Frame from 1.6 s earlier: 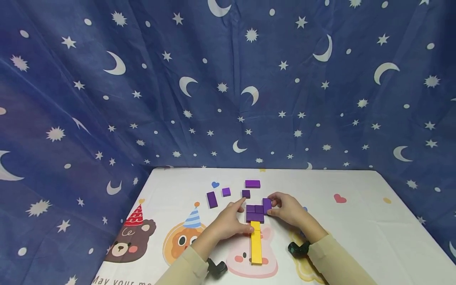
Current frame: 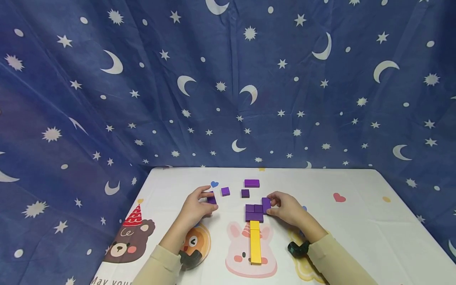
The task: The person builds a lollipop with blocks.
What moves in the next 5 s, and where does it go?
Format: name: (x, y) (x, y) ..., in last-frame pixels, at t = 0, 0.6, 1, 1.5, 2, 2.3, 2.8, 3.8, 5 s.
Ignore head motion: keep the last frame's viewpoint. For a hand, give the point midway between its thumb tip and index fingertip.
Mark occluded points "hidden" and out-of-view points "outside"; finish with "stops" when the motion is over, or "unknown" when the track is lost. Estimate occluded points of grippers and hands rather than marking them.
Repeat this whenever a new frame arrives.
purple rectangular block: (212, 198) (212, 198) (212, 198) (212, 198) (211, 200) (211, 200) (216, 202) (234, 206) (241, 204)
left hand: (214, 196) (208, 197) (209, 198) (210, 200) (210, 202) (210, 202) (215, 203) (233, 208) (240, 205)

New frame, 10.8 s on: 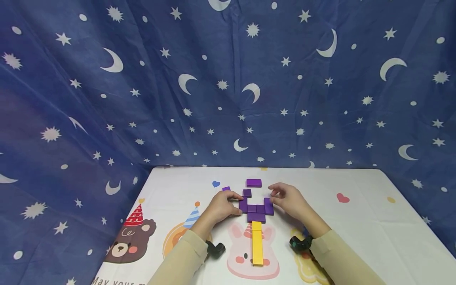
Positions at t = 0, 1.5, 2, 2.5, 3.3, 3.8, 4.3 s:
right hand: (268, 194) (251, 192) (249, 192) (249, 193) (252, 193) (254, 196) (253, 199)

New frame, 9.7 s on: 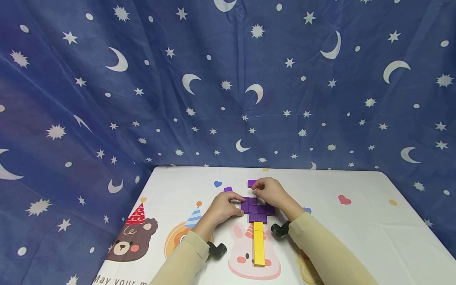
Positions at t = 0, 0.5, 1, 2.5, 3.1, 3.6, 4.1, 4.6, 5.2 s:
left hand: (244, 208) (244, 208) (244, 208) (242, 205) (236, 201) (227, 194) stops
right hand: (252, 191) (241, 186) (243, 186) (272, 201) (273, 206) stops

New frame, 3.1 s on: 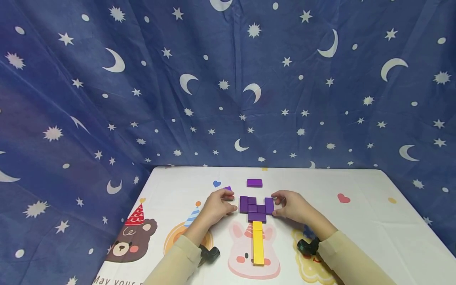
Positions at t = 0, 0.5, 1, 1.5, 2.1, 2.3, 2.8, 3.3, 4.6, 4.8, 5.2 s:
small bright purple square block: (227, 188) (227, 188) (227, 188) (227, 188) (228, 191) (228, 191) (230, 191) (237, 190) (255, 193) (258, 194) (260, 195)
left hand: (235, 201) (226, 194) (224, 190) (225, 190) (227, 191) (227, 191) (228, 192) (235, 190) (253, 193) (256, 194) (258, 195)

